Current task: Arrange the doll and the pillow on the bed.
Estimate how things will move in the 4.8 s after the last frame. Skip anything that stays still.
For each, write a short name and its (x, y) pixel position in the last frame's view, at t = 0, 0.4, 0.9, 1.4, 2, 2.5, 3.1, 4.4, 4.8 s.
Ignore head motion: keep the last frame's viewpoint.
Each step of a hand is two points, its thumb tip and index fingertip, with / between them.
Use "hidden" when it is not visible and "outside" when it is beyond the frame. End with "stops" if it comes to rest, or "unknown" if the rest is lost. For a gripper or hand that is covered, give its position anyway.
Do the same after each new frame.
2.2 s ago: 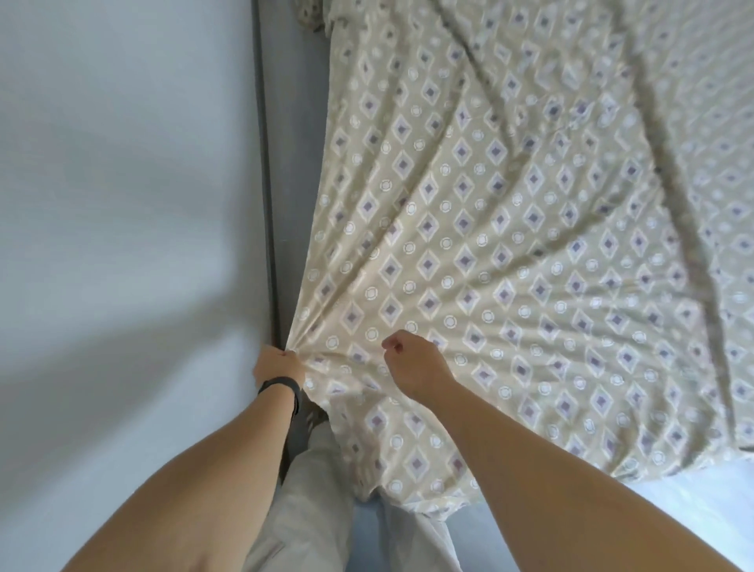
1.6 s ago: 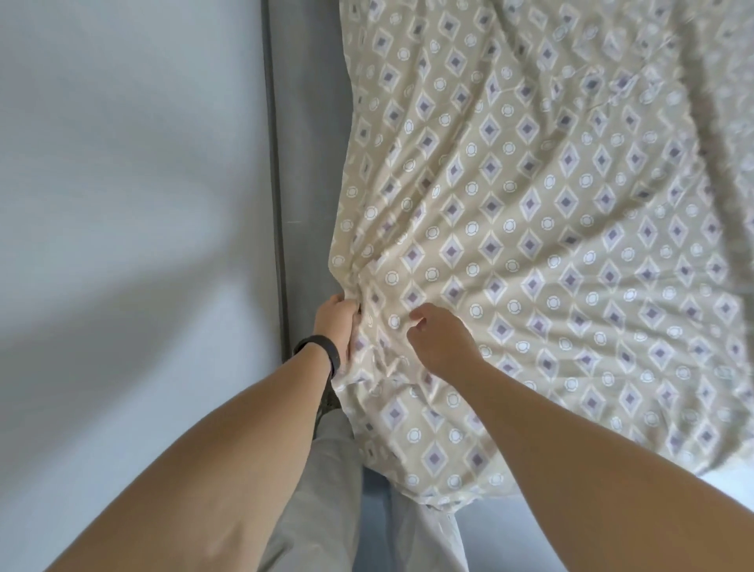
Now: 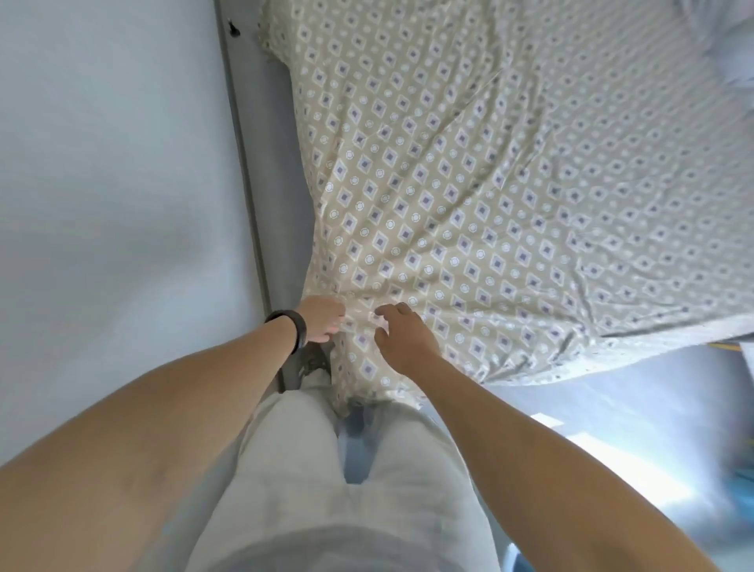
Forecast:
beige patterned bed sheet: (530, 142) (530, 142) (530, 142) (530, 142) (530, 142) (530, 142) (530, 142) (610, 321) (619, 343)
left hand: (341, 309)/(343, 310) (437, 393)/(435, 393) (557, 438)/(560, 442) (689, 487)/(678, 486) (680, 446)/(689, 445) (544, 334)/(541, 311) (555, 345)/(546, 321) (542, 359)/(553, 364) (554, 365)/(569, 371)
right hand: (381, 326)/(377, 309) (506, 386)/(496, 360) (620, 458)/(600, 429) (747, 472)/(713, 448) (731, 444)/(703, 437) (554, 331)/(554, 307) (562, 341)/(559, 318) (585, 360)/(587, 362) (620, 357)/(619, 371)

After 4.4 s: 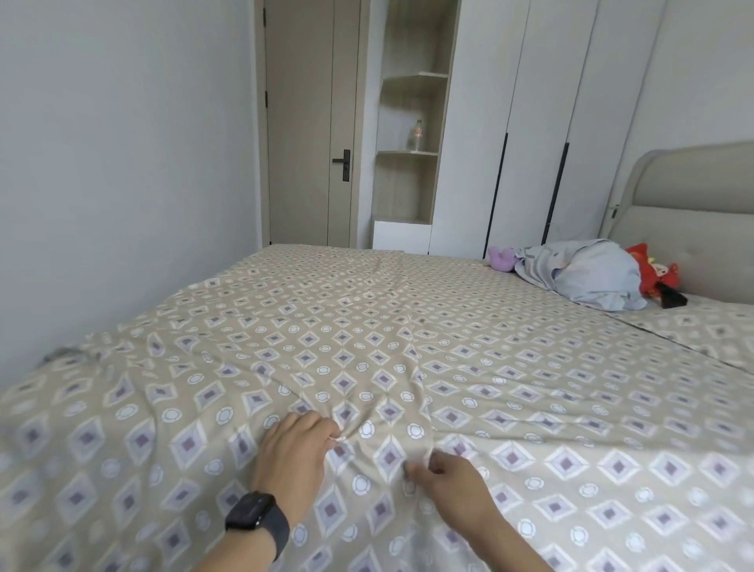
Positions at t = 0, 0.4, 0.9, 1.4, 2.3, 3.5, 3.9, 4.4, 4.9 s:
beige patterned bed sheet: (406, 342) (404, 346) (397, 348) (400, 358) (397, 368) (250, 403) (228, 402) (195, 404) (230, 383)
left hand: (329, 457)/(336, 449) (325, 427)/(339, 423) (327, 430)/(336, 434) (326, 418)/(337, 423) (325, 470)/(322, 474) (31, 484)/(33, 486) outside outside outside
right hand: (406, 461)/(428, 494) (444, 416)/(446, 445) (448, 439)/(437, 468) (453, 416)/(455, 446) (428, 465)/(429, 490) (168, 437)/(164, 432) (110, 456)/(126, 452) (24, 479)/(45, 461) (47, 473)/(59, 448)

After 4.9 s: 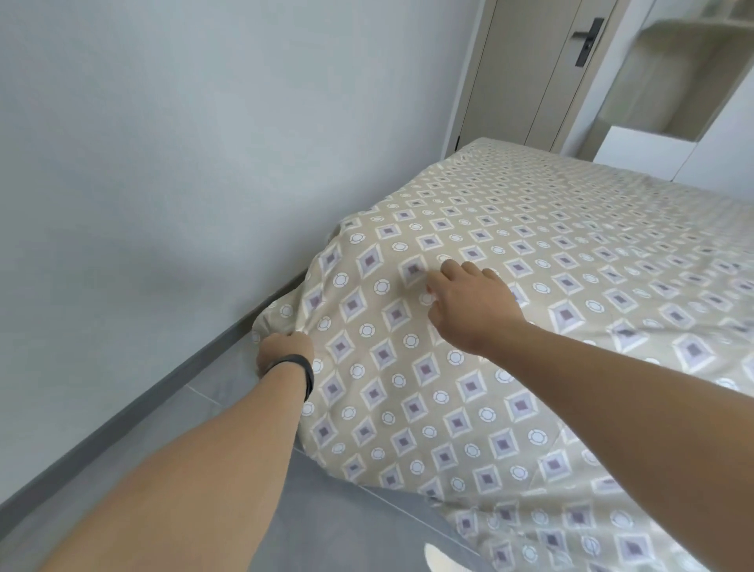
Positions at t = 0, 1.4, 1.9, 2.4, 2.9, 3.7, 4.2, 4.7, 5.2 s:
beige patterned bed sheet: (554, 271) (688, 315) (696, 315) (683, 311) (691, 308) (688, 304) (682, 303) (678, 299) (693, 307)
left hand: (292, 339)/(277, 344) (726, 433)/outside outside outside/(742, 528) (722, 417)/(719, 434) (697, 400)/(694, 381) (663, 388)/(662, 369) (607, 387)/(632, 337) (644, 338)/(655, 345)
right hand: (435, 299)/(431, 282) (740, 510)/(740, 518) outside outside outside/(750, 498) outside outside outside outside

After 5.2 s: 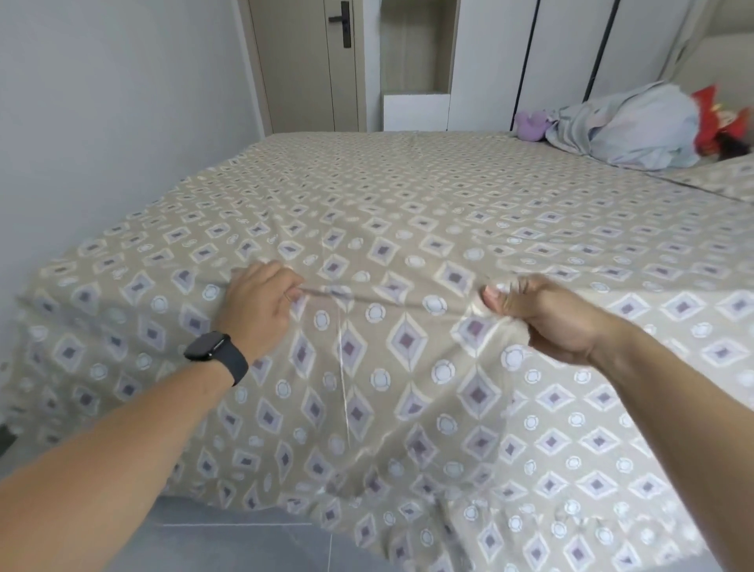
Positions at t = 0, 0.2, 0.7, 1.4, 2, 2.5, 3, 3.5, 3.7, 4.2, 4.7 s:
beige patterned bed sheet: (418, 236) (419, 233) (415, 236) (415, 235) (402, 233) (422, 209) (422, 209) (422, 209) (422, 209) (422, 209) (242, 120)
left hand: (285, 290)/(296, 291) (281, 313)/(306, 311) (296, 321)/(308, 324) (286, 304)/(292, 273) (249, 305)/(265, 281) (276, 271)/(280, 244) outside unknown
right hand: (475, 296)/(471, 317) (478, 358)/(490, 367) (478, 375)/(489, 386) (463, 304)/(476, 316) (401, 305)/(406, 289) (312, 262)/(320, 242) outside unknown

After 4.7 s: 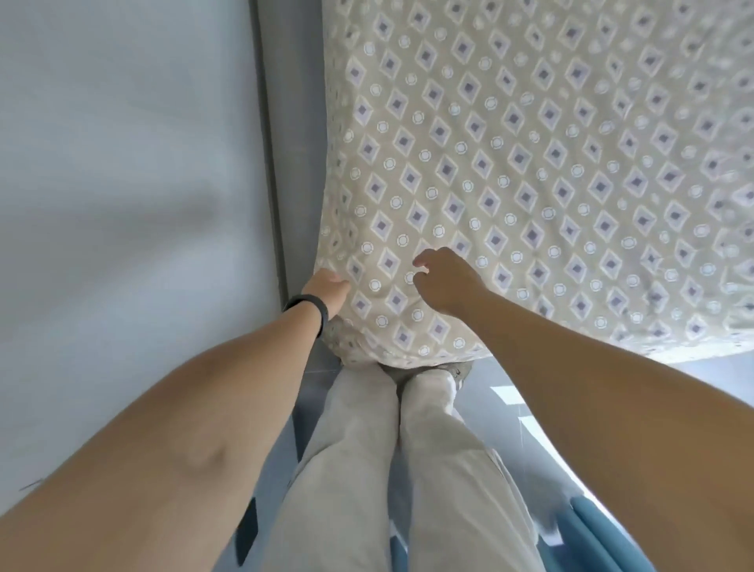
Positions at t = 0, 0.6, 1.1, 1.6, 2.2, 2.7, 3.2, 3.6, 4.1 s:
beige patterned bed sheet: (554, 142) (541, 155) (635, 110) (667, 30) stops
left hand: (342, 286)/(346, 288) (359, 307)/(343, 322) (359, 301)/(349, 281) unknown
right hand: (421, 271)/(413, 260) (411, 281)/(401, 276) (476, 269)/(461, 260) unknown

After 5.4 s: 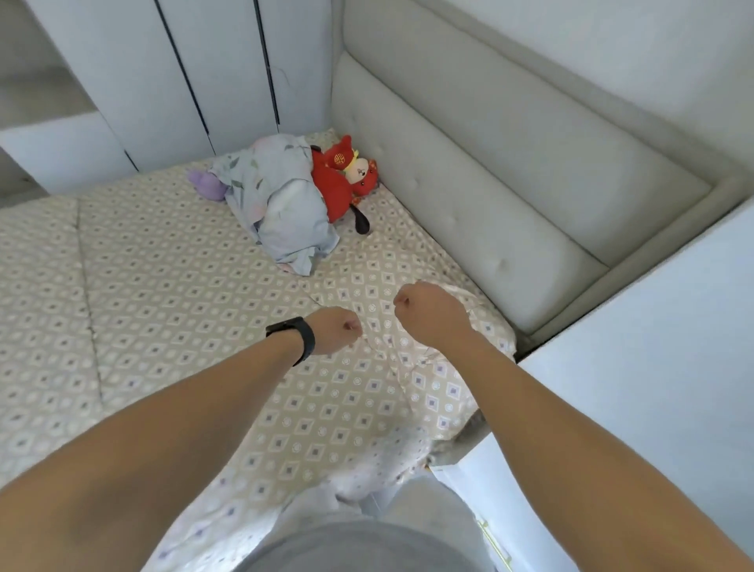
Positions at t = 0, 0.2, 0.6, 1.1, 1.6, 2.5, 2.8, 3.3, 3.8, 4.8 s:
beige patterned pillow: (395, 307) (395, 307) (395, 307) (409, 296) (418, 277) (453, 225) (450, 236) (452, 228) (462, 254) hidden
left hand: (355, 328)/(353, 336) (356, 308)/(358, 316) (369, 291)/(377, 296) (374, 326)/(380, 329) (394, 298)/(386, 302) (458, 243)/(454, 232) (419, 274)/(415, 267) (416, 279)/(413, 275) (226, 339)/(224, 343) unknown
right hand: (405, 302)/(397, 305) (398, 286)/(391, 289) (419, 302)/(420, 306) (399, 341)/(408, 309) (434, 281)/(423, 280) (476, 250)/(475, 239) (482, 252)/(484, 246) (453, 256)/(453, 244) (249, 325)/(245, 313) unknown

